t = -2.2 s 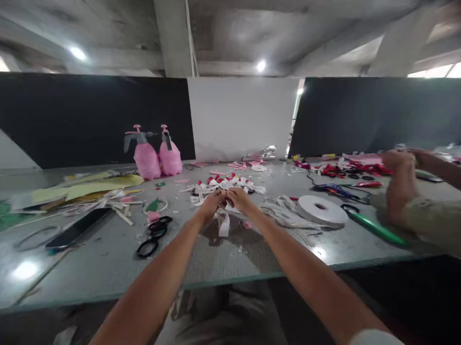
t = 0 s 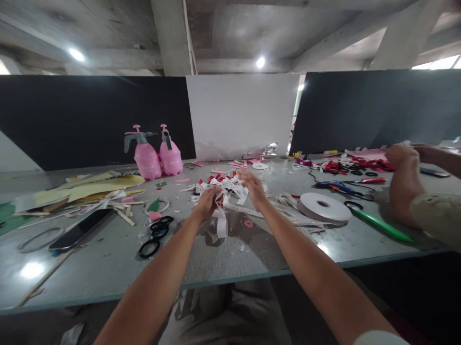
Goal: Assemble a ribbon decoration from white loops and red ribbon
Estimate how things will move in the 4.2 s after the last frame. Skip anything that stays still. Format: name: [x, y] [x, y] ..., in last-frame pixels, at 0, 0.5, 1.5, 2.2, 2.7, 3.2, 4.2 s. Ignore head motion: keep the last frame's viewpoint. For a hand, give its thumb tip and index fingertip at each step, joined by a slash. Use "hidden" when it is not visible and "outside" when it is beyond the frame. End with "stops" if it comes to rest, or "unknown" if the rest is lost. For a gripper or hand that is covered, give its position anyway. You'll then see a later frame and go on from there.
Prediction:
white printed ribbon strip: [220, 213] [220, 204] [223, 181] [235, 180] [248, 161] [254, 161] [232, 184]
left hand: [223, 188]/[220, 194] [228, 192]/[224, 198] [213, 177]/[211, 176] [232, 182]/[229, 184] [229, 166]/[220, 181] [229, 163]/[223, 178] [225, 177]/[223, 179]
right hand: [242, 177]/[239, 172] [231, 184]/[232, 191] unknown

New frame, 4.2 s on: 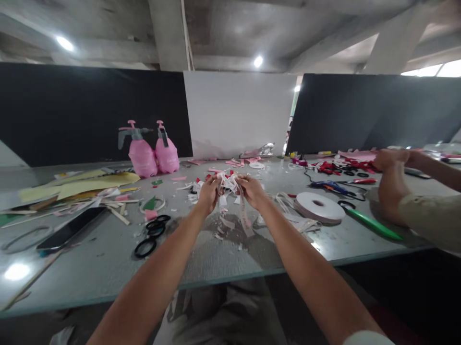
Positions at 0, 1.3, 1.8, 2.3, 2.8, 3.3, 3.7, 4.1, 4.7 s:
white printed ribbon strip: [230, 186] [231, 190] [226, 194] [228, 193] [229, 190] [227, 188] [222, 188] [223, 191] [221, 193]
left hand: [224, 179]/[222, 181] [230, 194]/[224, 176] [225, 190]/[221, 181] [225, 188]/[222, 187] [221, 189]/[225, 188] [220, 185]/[218, 189] [209, 180]/[210, 186] [219, 185]/[216, 184] [219, 184]/[217, 184]
right hand: [235, 180]/[237, 181] [232, 185]/[233, 186] [225, 191]/[228, 199] [230, 187]/[232, 192] [231, 187]/[232, 192] [232, 186]/[232, 187] [231, 187]/[232, 189] [224, 195]/[228, 201] [221, 195]/[222, 202]

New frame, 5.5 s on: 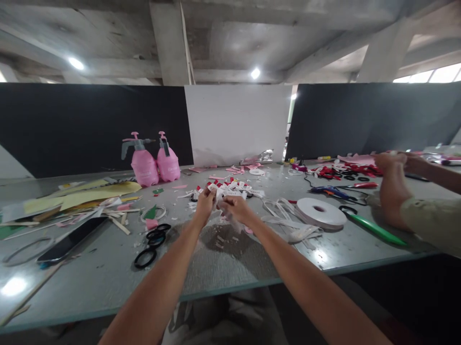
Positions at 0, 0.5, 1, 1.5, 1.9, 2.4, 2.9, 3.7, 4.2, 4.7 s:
white printed ribbon strip: [220, 196] [227, 198] [226, 199] [223, 195] [226, 194] [226, 197] [229, 200] [223, 200] [221, 200] [226, 191]
left hand: [218, 187]/[217, 191] [223, 191]/[219, 194] [222, 189]/[225, 187] [223, 191]/[219, 186] [218, 196]/[223, 194] [225, 194]/[229, 192] [229, 195]/[229, 194] [222, 191]/[222, 193] [222, 191]/[220, 192] [222, 194]/[226, 193]
right hand: [220, 202]/[222, 206] [237, 189]/[246, 184] [229, 191]/[231, 197] [226, 195]/[231, 198] [232, 190]/[235, 194] [228, 193]/[232, 197] [231, 190]/[233, 197] [230, 195]/[227, 194] [223, 196]/[220, 191] [230, 193]/[228, 186]

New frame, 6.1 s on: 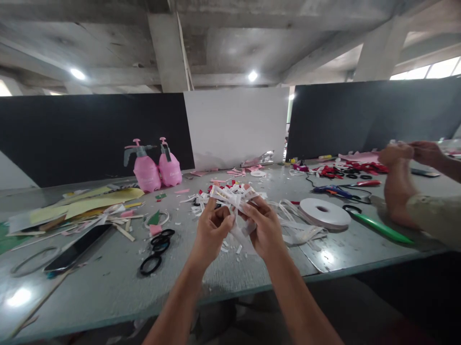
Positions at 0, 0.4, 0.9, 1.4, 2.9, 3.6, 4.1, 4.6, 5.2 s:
white printed ribbon strip: [235, 202] [234, 212] [232, 217] [231, 218] [235, 224] [226, 215] [232, 220] [231, 225] [232, 229]
left hand: [234, 214]/[224, 189] [219, 220]/[218, 195] [234, 229]/[222, 193] [216, 232]/[213, 195] [230, 226]/[225, 204] [226, 215]/[217, 198] [234, 221]/[226, 204] [227, 231]/[224, 210] [233, 234]/[231, 216]
right hand: [244, 204]/[242, 190] [247, 219]/[244, 195] [239, 223]/[237, 196] [248, 235]/[239, 198] [244, 238]/[235, 202] [252, 232]/[242, 219] [239, 228]/[234, 224] [244, 231]/[239, 203] [240, 240]/[228, 216]

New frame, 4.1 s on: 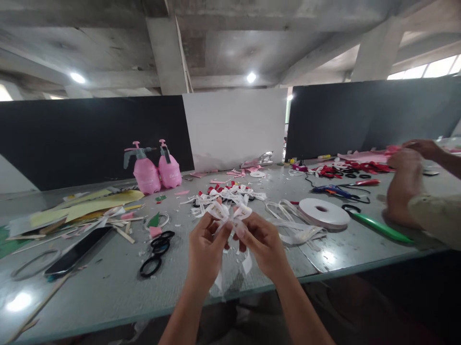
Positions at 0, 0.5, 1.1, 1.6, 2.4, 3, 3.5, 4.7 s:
white printed ribbon strip: [231, 220] [230, 226] [232, 230] [218, 219] [240, 225] [239, 230] [234, 227] [237, 233]
left hand: [233, 222]/[225, 204] [226, 232]/[223, 211] [232, 235]/[230, 216] [218, 219]/[210, 203] [221, 241]/[221, 225] [237, 238]/[233, 245] [233, 227]/[230, 230] [238, 227]/[235, 233]
right hand: [238, 229]/[233, 224] [243, 232]/[238, 204] [239, 241]/[227, 217] [256, 226]/[245, 210] [248, 213]/[249, 222] [245, 219]/[248, 231] [240, 220]/[241, 232] [238, 230]/[241, 238]

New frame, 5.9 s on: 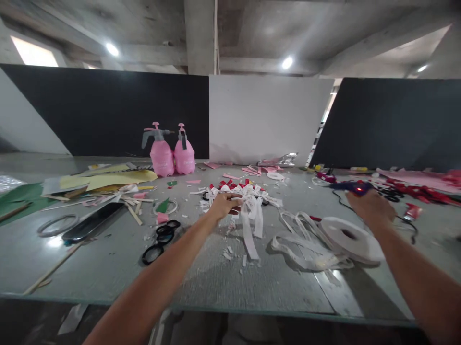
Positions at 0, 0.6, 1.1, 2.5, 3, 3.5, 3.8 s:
white printed ribbon strip: [246, 202] [238, 207] [238, 210] [237, 204] [232, 189] [200, 155] [167, 125]
blue hot glue gun: hidden [255, 192] [253, 195] [262, 188] [372, 125] [296, 196] [289, 192]
left hand: [244, 201]/[242, 197] [232, 204]/[231, 199] [231, 203]/[230, 199] [230, 204]/[229, 198] [230, 190]/[227, 186] [196, 159]/[195, 153] [165, 133]/[164, 126]

